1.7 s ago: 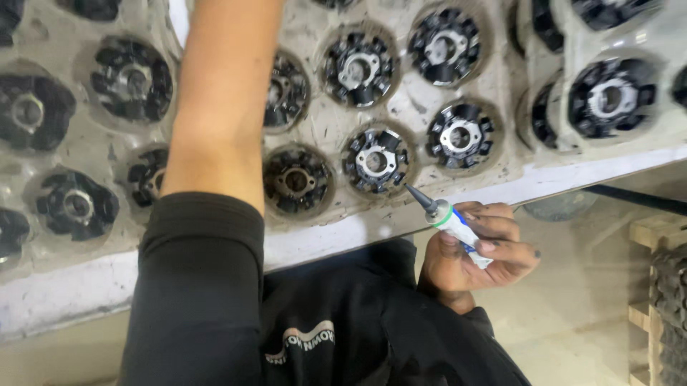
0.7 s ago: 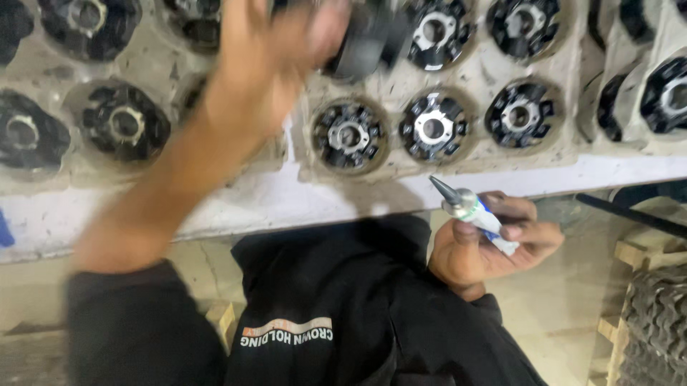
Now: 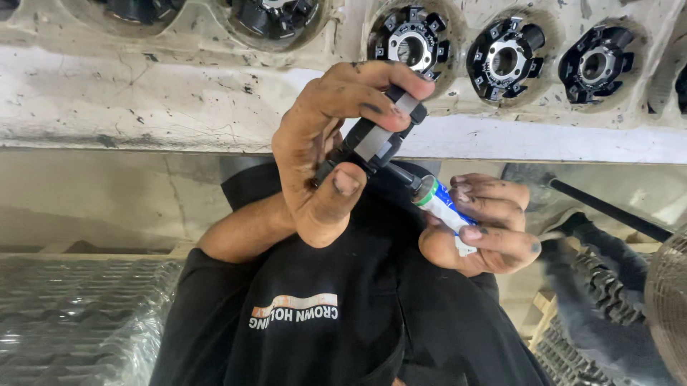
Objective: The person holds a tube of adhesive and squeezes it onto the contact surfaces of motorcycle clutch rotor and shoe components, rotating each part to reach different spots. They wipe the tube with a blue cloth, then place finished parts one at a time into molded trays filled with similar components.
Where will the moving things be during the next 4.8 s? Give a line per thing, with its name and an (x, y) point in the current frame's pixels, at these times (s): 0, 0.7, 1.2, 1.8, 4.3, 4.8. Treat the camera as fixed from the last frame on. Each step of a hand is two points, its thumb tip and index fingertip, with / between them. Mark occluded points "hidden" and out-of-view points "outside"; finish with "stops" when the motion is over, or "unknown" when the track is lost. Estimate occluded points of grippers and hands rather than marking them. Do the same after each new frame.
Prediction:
adhesive tube with nozzle: (440, 206) (434, 200) (454, 191) (446, 185) (524, 190) (465, 204)
black spoked rotor with metal hub: (374, 131) (374, 116) (355, 110) (358, 105) hidden hidden
left hand: (352, 173)/(384, 107) (354, 153)/(392, 94) (286, 102)/(345, 71) (300, 81)/(358, 70) unknown
right hand: (429, 233)/(477, 229) (414, 213)/(456, 223) (447, 196)/(496, 219) (433, 191)/(482, 212) (509, 187)/(557, 207) (459, 209)/(507, 221)

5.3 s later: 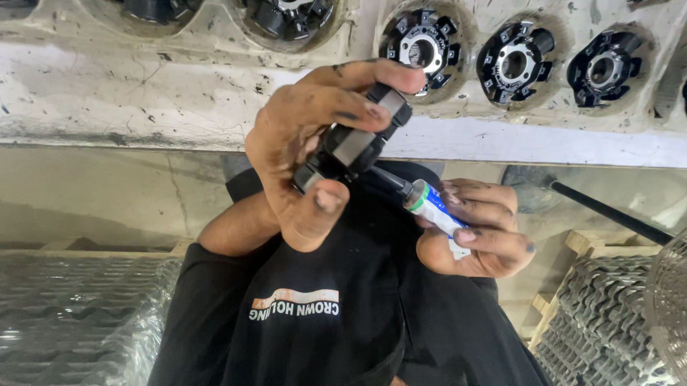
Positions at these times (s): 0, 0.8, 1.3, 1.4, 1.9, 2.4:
adhesive tube with nozzle: (434, 210) (425, 207) (443, 199) (454, 202) (449, 198) (459, 193)
black spoked rotor with metal hub: (354, 139) (362, 136) (349, 116) (354, 119) (358, 119) (361, 112)
left hand: (332, 190)/(367, 108) (348, 169)/(371, 104) (283, 109)/(345, 77) (286, 107)/(349, 78) (298, 94)/(360, 77) (299, 77)/(373, 70)
right hand: (419, 225)/(471, 231) (403, 216)/(445, 234) (430, 200)/(486, 225) (445, 201)/(499, 231) (423, 214)/(482, 227) (446, 194)/(501, 219)

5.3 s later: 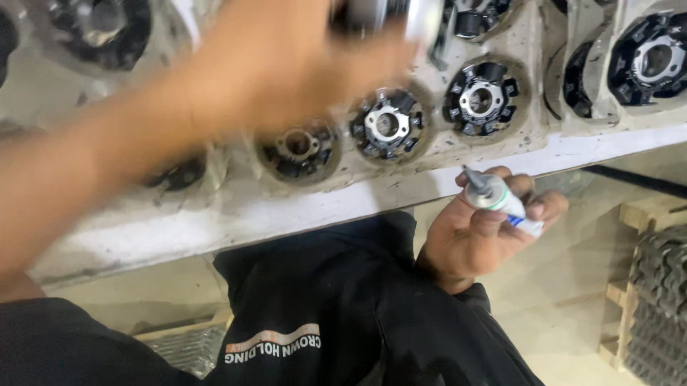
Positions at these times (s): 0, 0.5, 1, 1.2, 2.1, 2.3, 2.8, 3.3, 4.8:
adhesive tube with nozzle: (499, 199) (361, 238) (333, 255) (307, 246) (317, 289) (327, 283) (330, 280) (320, 296) (423, 283)
black spoked rotor with metal hub: (386, 21) (244, 239) (171, 261) (219, 200) (153, 310) (161, 303) (160, 289) (187, 263) (245, 233)
left hand: (379, 111)/(374, 57) (189, 285)/(209, 190) (95, 288)/(159, 187) (128, 200)/(212, 131) (102, 362)/(176, 269) (106, 354)/(180, 262) (107, 339)/(170, 255) (119, 281)/(168, 225) (180, 208)/(233, 176)
right hand: (491, 214)/(524, 209) (359, 256)/(390, 231) (327, 273)/(366, 244) (304, 263)/(340, 235) (306, 298)/(329, 312) (325, 292)/(340, 311) (324, 293)/(339, 312) (308, 320)/(369, 314) (412, 286)/(468, 296)

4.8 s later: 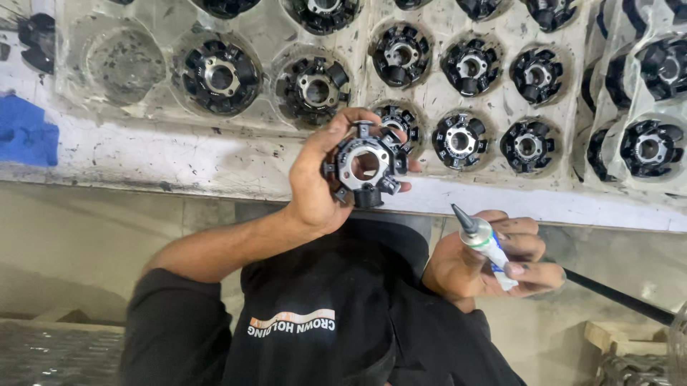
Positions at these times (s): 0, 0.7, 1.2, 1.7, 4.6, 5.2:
adhesive tube with nozzle: (486, 244) (542, 254) (545, 236) (549, 230) (453, 219) (465, 228)
black spoked rotor with metal hub: (365, 164) (477, 70) hidden hidden hidden hidden
black spoked rotor with metal hub: hidden hidden hidden hidden (24, 111) (130, 57)
left hand: (336, 126)/(373, 120) (519, 22)/(501, 41) unknown
right hand: (482, 239)/(519, 264) (537, 247)/(565, 269) (540, 230)/(562, 259) (537, 223)/(567, 248) (442, 222)/(491, 238) (459, 237)/(501, 245)

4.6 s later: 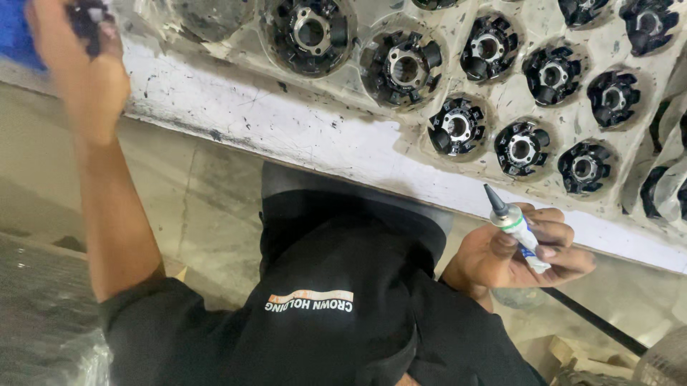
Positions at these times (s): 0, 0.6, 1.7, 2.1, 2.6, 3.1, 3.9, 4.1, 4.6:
adhesive tube with nozzle: (517, 228) (526, 239) (398, 171) (361, 174) (253, 130) (258, 117) (250, 132) (251, 132) (261, 126)
black spoked rotor with metal hub: (88, 24) outside (214, 18) stops
blue cloth: (17, 32) (17, 32) (63, 68) (27, 35) (122, 69) (139, 90) (161, 95) (157, 97) (167, 100)
left hand: (102, 36)/outside (207, 37)/(201, 1) (113, 92)/(77, 53) (73, 65)/(64, 45) (176, 93)/(170, 68) (200, 107)/(169, 67) (197, 122)/(196, 94) (199, 119)/(190, 97) (224, 120)/(208, 107)
right hand: (510, 230)/(549, 253) (522, 248)/(556, 262) (411, 176)/(424, 166) (369, 177)/(385, 167) (260, 137)/(278, 119) (261, 123)/(280, 109) (250, 137)/(255, 123) (254, 136)/(260, 122) (264, 131)/(267, 115)

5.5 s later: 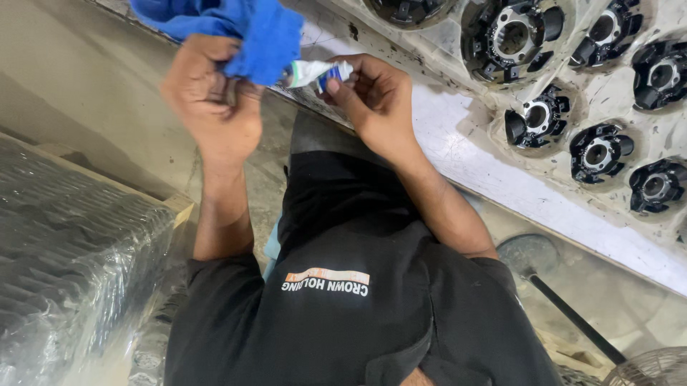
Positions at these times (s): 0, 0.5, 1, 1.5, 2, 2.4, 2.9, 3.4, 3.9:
adhesive tube with nozzle: (311, 73) (307, 89) (298, 100) (307, 96) (303, 104) (304, 102) (306, 107) (305, 106) (306, 112)
blue cloth: (231, 30) (241, 16) (248, 17) (259, 16) (259, 17) (262, 15) (263, 20) (254, 25) (242, 28)
left hand: (262, 61)/(242, 50) (272, 55)/(251, 43) (273, 54)/(252, 40) (289, 65)/(270, 38) (283, 61)/(264, 47) (289, 68)/(269, 46) (291, 65)/(269, 45) (285, 75)/(264, 53) (272, 78)/(251, 56)
right hand: (331, 82)/(327, 69) (311, 106)/(321, 97) (317, 98)/(317, 108) (303, 119)/(306, 116) (315, 102)/(316, 116) (298, 123)/(299, 119) (314, 111)/(298, 119) (318, 97)/(309, 112) (311, 132)/(311, 125)

